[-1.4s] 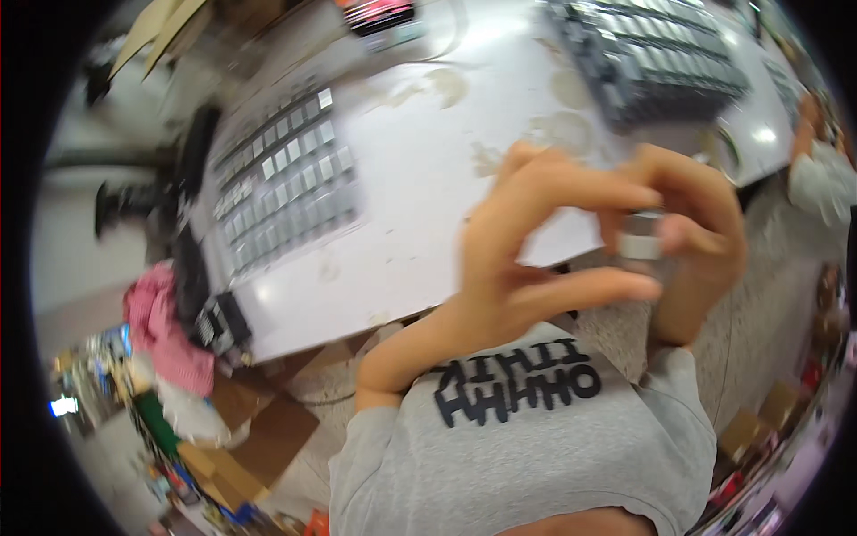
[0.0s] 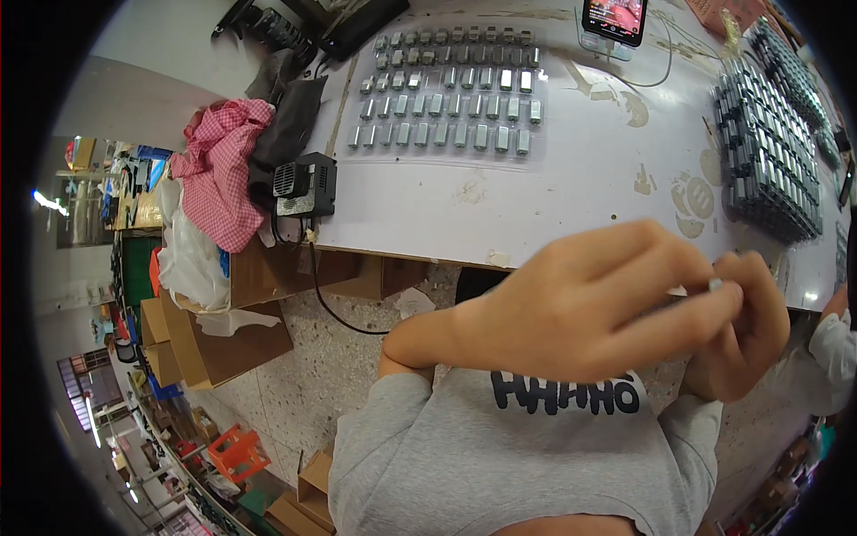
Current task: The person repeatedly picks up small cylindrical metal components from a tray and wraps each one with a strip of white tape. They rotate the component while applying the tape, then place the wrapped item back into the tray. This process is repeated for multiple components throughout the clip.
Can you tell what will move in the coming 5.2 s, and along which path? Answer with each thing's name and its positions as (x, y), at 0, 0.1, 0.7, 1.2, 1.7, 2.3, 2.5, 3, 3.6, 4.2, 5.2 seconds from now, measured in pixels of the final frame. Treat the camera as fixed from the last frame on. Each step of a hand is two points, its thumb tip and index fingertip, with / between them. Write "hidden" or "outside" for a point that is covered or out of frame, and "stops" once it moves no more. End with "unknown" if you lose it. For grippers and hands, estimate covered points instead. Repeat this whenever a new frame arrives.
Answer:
small silver metal component: (715, 285) (707, 281) (652, 257) (647, 252) (655, 336) (678, 404) (705, 348) (679, 295) (682, 287) (679, 279) (656, 269)
strip of white tape: hidden hidden (664, 258) (665, 262) (680, 343) (674, 407) (684, 376) (699, 305) (692, 293) (681, 287) (651, 301)
left hand: (675, 321)/(716, 294) (661, 299)/(701, 262) (632, 268)/(675, 209) (620, 256)/(675, 218) (630, 371)/(683, 300) (642, 450)/(713, 358) (670, 390)/(705, 296) (662, 331)/(693, 261) (674, 318)/(703, 256) (656, 287)/(706, 250) (662, 280)/(676, 274)
right hand: (691, 320)/(708, 289) (676, 300)/(681, 271) (680, 277)/(669, 269) (681, 288)/(677, 290) (698, 360)/(695, 357) (669, 433)/(655, 384) (698, 380)/(698, 345) (712, 302)/(699, 311) (702, 308)/(705, 313) (690, 300)/(699, 295) (629, 346)/(635, 330)

